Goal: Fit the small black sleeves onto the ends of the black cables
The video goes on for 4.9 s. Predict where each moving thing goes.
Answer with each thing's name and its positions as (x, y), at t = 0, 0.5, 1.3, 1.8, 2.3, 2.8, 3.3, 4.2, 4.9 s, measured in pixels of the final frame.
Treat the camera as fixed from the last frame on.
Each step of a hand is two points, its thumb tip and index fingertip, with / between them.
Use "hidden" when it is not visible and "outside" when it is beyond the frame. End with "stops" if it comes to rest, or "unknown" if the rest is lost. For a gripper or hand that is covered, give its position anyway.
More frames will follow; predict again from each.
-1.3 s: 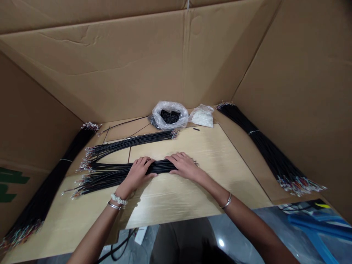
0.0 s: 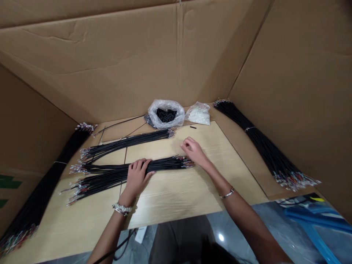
small black sleeve: hidden hidden hidden hidden hidden (170, 114) (171, 115) (181, 145) (178, 145)
left hand: (154, 171)/(151, 160) (153, 171)/(151, 160) (155, 156)/(155, 151) (160, 143)/(161, 141) (161, 142)/(161, 142) (165, 144)/(164, 144) (165, 145)/(164, 145) (172, 149)/(174, 148) (171, 150)/(174, 148)
right hand: (182, 144)/(185, 150) (200, 130)/(203, 143) (192, 134)/(191, 141) (174, 118)/(171, 116) (168, 118)/(169, 118) (171, 113)/(171, 112) (171, 112)/(172, 112) (179, 141)/(179, 146) (175, 145)/(176, 150)

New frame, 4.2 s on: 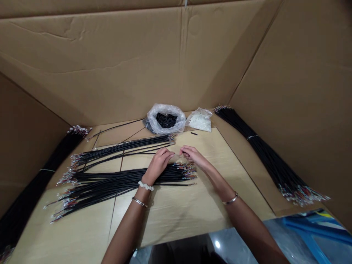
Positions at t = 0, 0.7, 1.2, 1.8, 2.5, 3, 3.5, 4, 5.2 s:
small black sleeve: (181, 153) (179, 153) (177, 154) (175, 154) (174, 154) (174, 157) (173, 157) (172, 155) (170, 157)
right hand: (180, 149)/(180, 154) (176, 153)/(176, 159) (177, 152)/(177, 153) (176, 154)/(175, 153) (176, 153)/(174, 153) (176, 155)/(175, 156) (174, 156)/(173, 157) (173, 155)/(173, 156) (171, 156)/(173, 162)

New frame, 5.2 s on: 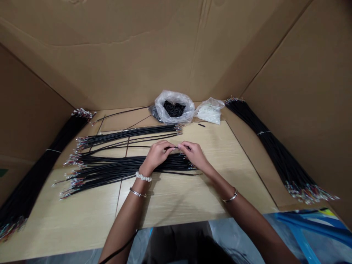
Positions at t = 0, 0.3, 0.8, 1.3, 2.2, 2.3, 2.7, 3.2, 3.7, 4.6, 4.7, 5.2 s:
left hand: (175, 149)/(174, 148) (177, 150)/(176, 148) (178, 150)/(178, 148) (180, 152)/(181, 147) (180, 149)/(181, 147) (180, 149)/(181, 147) (181, 150)/(181, 149) stops
right hand: (178, 146)/(179, 151) (180, 143)/(180, 152) (180, 144)/(186, 152) (181, 143)/(184, 152) (187, 143)/(184, 144) (186, 143)/(184, 145) (181, 147)/(183, 151) (187, 150)/(183, 147) (183, 142)/(184, 146) (185, 145)/(181, 144) stops

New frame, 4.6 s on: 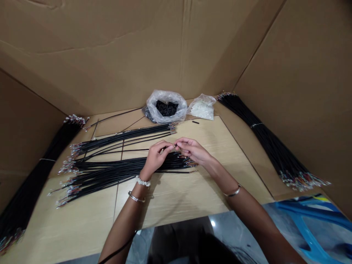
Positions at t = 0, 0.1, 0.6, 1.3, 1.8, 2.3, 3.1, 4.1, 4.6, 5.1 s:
small black sleeve: hidden hidden (171, 143) (171, 143) (171, 143) (171, 143) (171, 143) (171, 143) (171, 143) (180, 140)
small black sleeve: (176, 145) (176, 145) (176, 147) (175, 149) (176, 150) (175, 147) (170, 147) (169, 150) (169, 154) hidden
left hand: (173, 148)/(174, 148) (173, 148)/(174, 148) (174, 149)/(175, 150) (174, 150)/(174, 151) (175, 150)/(174, 153) (174, 147)/(173, 150) (167, 154)/(169, 144) (171, 152)/(170, 152) (168, 155)/(165, 157) (166, 139)/(166, 138)
right hand: (178, 144)/(175, 144) (178, 145)/(174, 144) (177, 146)/(174, 145) (177, 148)/(174, 149) (177, 149)/(174, 149) (177, 147)/(173, 146) (172, 148)/(171, 149) (172, 148)/(178, 156) (175, 149)/(183, 158) (168, 142)/(168, 139)

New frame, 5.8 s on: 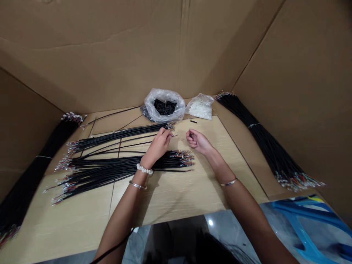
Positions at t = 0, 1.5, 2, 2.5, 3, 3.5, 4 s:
small black sleeve: (190, 135) hidden hidden (179, 142) (176, 141) (176, 141) (175, 144)
left hand: (171, 137)/(173, 136) (173, 147)/(172, 147) (172, 146)/(171, 146) (171, 145)/(171, 145) (170, 144)/(169, 144) (170, 146)/(170, 145) (172, 147)/(171, 148)
right hand: (186, 130)/(188, 135) (177, 144)/(176, 147) (177, 141)/(175, 143) (176, 146)/(173, 143) (174, 145)/(175, 143) stops

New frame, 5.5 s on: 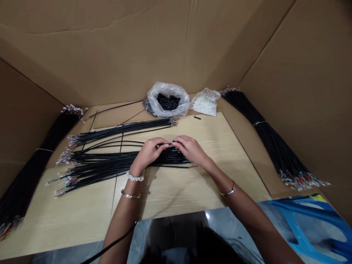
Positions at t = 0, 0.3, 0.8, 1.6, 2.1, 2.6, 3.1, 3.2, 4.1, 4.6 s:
left hand: (169, 145)/(169, 146) (171, 147)/(171, 147) (168, 144)/(168, 144) (155, 139)/(156, 136) (177, 146)/(176, 141) (175, 147)/(176, 143) (172, 143)/(173, 141) stops
right hand: (173, 144)/(173, 146) (173, 143)/(174, 149) (174, 138)/(176, 148) (175, 137)/(179, 145) (177, 136)/(182, 145) (177, 137)/(181, 146) (177, 139)/(180, 139) stops

